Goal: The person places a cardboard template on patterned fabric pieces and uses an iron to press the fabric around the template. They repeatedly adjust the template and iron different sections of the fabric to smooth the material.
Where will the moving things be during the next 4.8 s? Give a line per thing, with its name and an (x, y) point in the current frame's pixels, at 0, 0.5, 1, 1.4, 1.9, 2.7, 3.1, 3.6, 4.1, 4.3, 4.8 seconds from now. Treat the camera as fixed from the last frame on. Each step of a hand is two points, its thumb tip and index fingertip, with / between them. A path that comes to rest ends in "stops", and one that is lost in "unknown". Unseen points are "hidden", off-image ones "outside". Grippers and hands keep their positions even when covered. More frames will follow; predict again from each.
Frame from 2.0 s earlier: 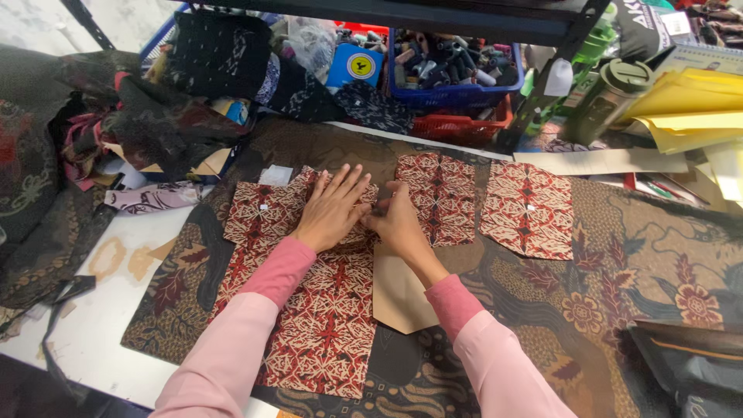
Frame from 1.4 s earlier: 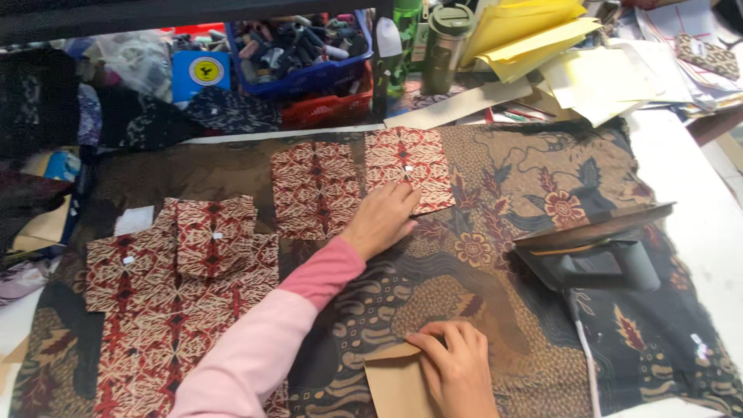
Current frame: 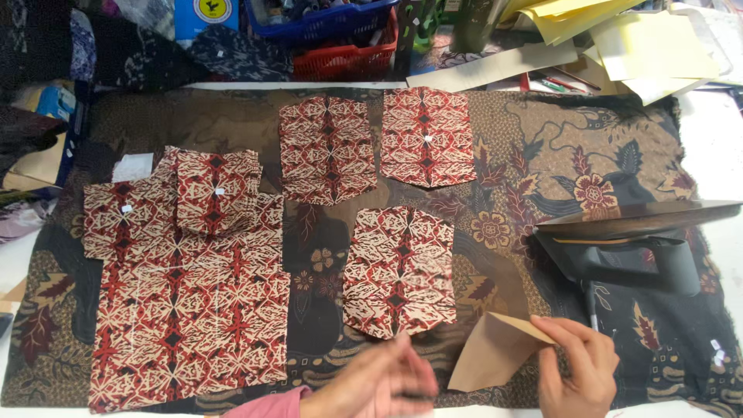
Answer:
brown cardboard pocket template: (495, 352) (534, 360) (403, 315) (398, 311) (398, 317) stops
left hand: (415, 342)/(438, 361) (417, 348)/(435, 283) (352, 282)/(357, 250) (375, 345)/(367, 272) (366, 350)/(369, 275) stops
right hand: (548, 345)/(541, 322) (578, 337)/(575, 321) (435, 268)/(431, 259) (418, 302)/(418, 269) (426, 318)/(444, 253) (424, 314)/(436, 258) (425, 318)/(424, 281) (425, 318)/(425, 278) (426, 321)/(426, 281) (426, 321)/(427, 282) (425, 319)/(432, 265)

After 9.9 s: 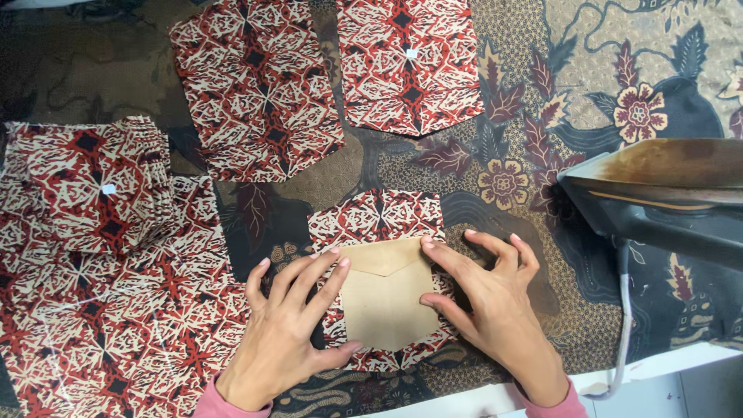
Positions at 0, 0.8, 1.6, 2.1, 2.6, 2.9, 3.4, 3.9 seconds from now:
brown cardboard pocket template: (389, 293) (389, 290) (391, 287) (392, 280) (395, 281) stops
grey clothes iron: (659, 197) (659, 197) (659, 197) (659, 197) (659, 197) (659, 197) (688, 168) (484, 221)
left hand: (357, 351)/(345, 264) (357, 348)/(346, 261) (360, 318)/(356, 266) (359, 293)/(385, 233) (359, 311)/(387, 227) (358, 310)/(392, 223) (363, 306)/(390, 224) (363, 307)/(385, 233)
right hand: (422, 302)/(428, 244) (424, 300)/(428, 243) (425, 295)/(425, 273) (418, 293)/(419, 274) (409, 213)/(409, 158) (422, 241)/(411, 218) (678, 193)/(700, 188) (434, 217)/(470, 182)

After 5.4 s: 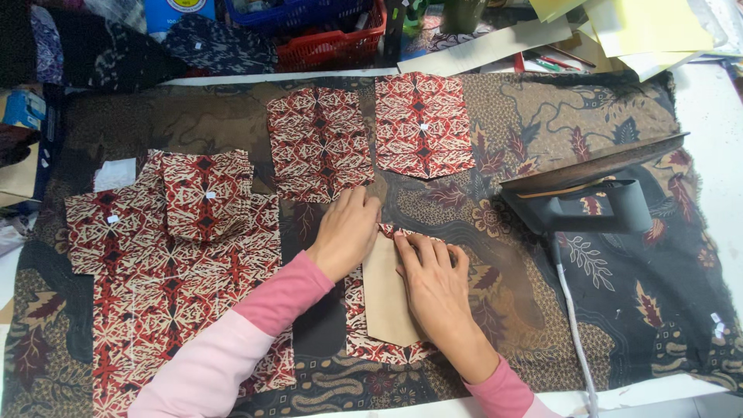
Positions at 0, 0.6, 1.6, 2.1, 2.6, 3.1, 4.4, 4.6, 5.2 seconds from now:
brown cardboard pocket template: (388, 293) (395, 305) (414, 299) (410, 299) (406, 292) (407, 299) (410, 306) (409, 308) (417, 322)
red patterned fabric pocket piece: (390, 293) (396, 297) (404, 297) (405, 296) (400, 291) (400, 293) (405, 300) (404, 303) (411, 320)
grey clothes iron: (586, 192) (586, 192) (459, 237) (440, 234) (587, 181) (589, 189) (593, 178) (576, 168) (423, 271)
left hand: (374, 225)/(374, 208) (387, 254)/(390, 226) (392, 276)/(385, 244) (386, 312)/(377, 276) (386, 313)/(378, 274) (383, 315)/(378, 274) (375, 306)/(387, 273) (377, 306)/(387, 275) (392, 318)/(388, 314)
right hand: (401, 268)/(400, 232) (404, 264)/(403, 233) (432, 236)/(459, 216) (408, 246)/(436, 222) (611, 194)/(596, 199) (399, 233)/(398, 219) (574, 220)/(625, 206) (584, 179)/(599, 181) (403, 276)/(437, 254)

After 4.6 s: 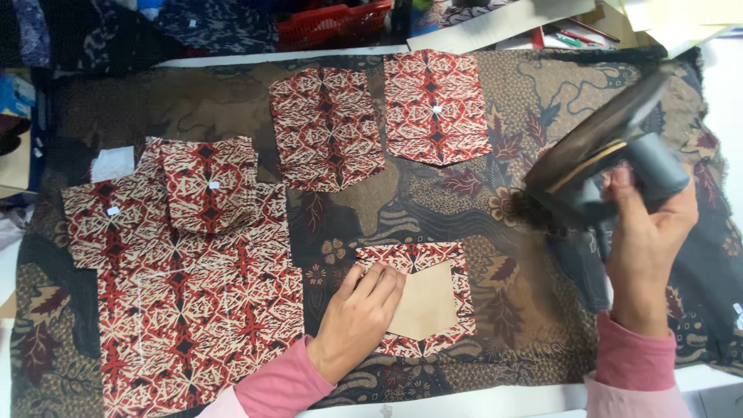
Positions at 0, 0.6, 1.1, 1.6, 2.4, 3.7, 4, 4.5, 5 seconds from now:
brown cardboard pocket template: (423, 302) (433, 315) (435, 303) (434, 313) (419, 326) (411, 326) (422, 322) (403, 296) (406, 294)
red patterned fabric pocket piece: (417, 297) (427, 314) (428, 296) (423, 301) (406, 306) (404, 307) (410, 309) (403, 296) (405, 297)
grey clothes iron: (606, 157) (438, 266) (516, 252) (545, 221) (615, 197) (511, 333) (535, 291) (481, 245) (481, 245)
left hand: (389, 300)/(399, 268) (405, 312)/(401, 309) (408, 294)/(418, 284) (417, 293)/(419, 285) (428, 288)/(459, 259) (404, 314)/(437, 259) (408, 317)/(436, 266) (428, 370)/(427, 344) (436, 353)/(436, 324)
right hand: (612, 168)/(628, 169) (416, 269)/(450, 246) (475, 259)/(505, 237) (512, 278)/(537, 257) (437, 307)/(446, 293) (475, 347)/(508, 328) (497, 291)/(525, 274) (453, 282)/(452, 263) (452, 347)/(448, 326)

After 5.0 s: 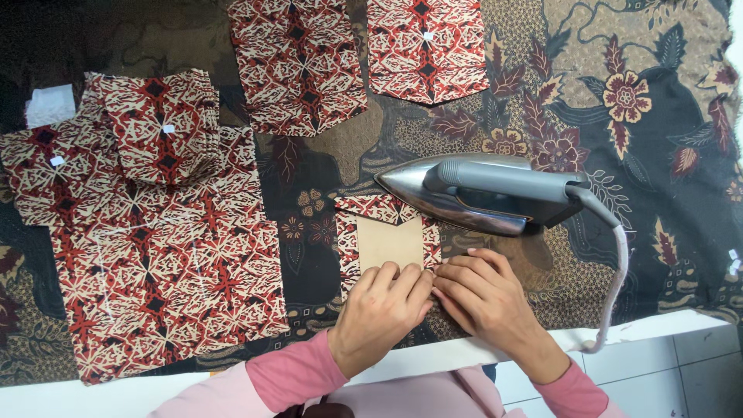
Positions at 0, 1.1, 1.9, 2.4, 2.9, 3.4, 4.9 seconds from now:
brown cardboard pocket template: (390, 244) (388, 240) (389, 246) (404, 246) (391, 244) (394, 233) (396, 228)
red patterned fabric pocket piece: (389, 247) (387, 245) (386, 244) (390, 243) (390, 240) (399, 221) (393, 225)
grey clothes iron: (478, 194) (475, 189) (488, 265) (503, 275) (475, 290) (426, 270) (611, 129)
left hand: (422, 306)/(422, 276) (403, 293)/(428, 277) (388, 320)/(374, 287) (397, 287)/(386, 273) (373, 287)/(357, 263) (367, 196)/(377, 183) (369, 284)/(379, 262)
right hand: (439, 296)/(435, 277) (434, 200)/(471, 166) (461, 304)/(485, 270) (478, 308)/(506, 281) (446, 322)/(472, 299) (389, 300)/(415, 274) (424, 270)/(421, 251)

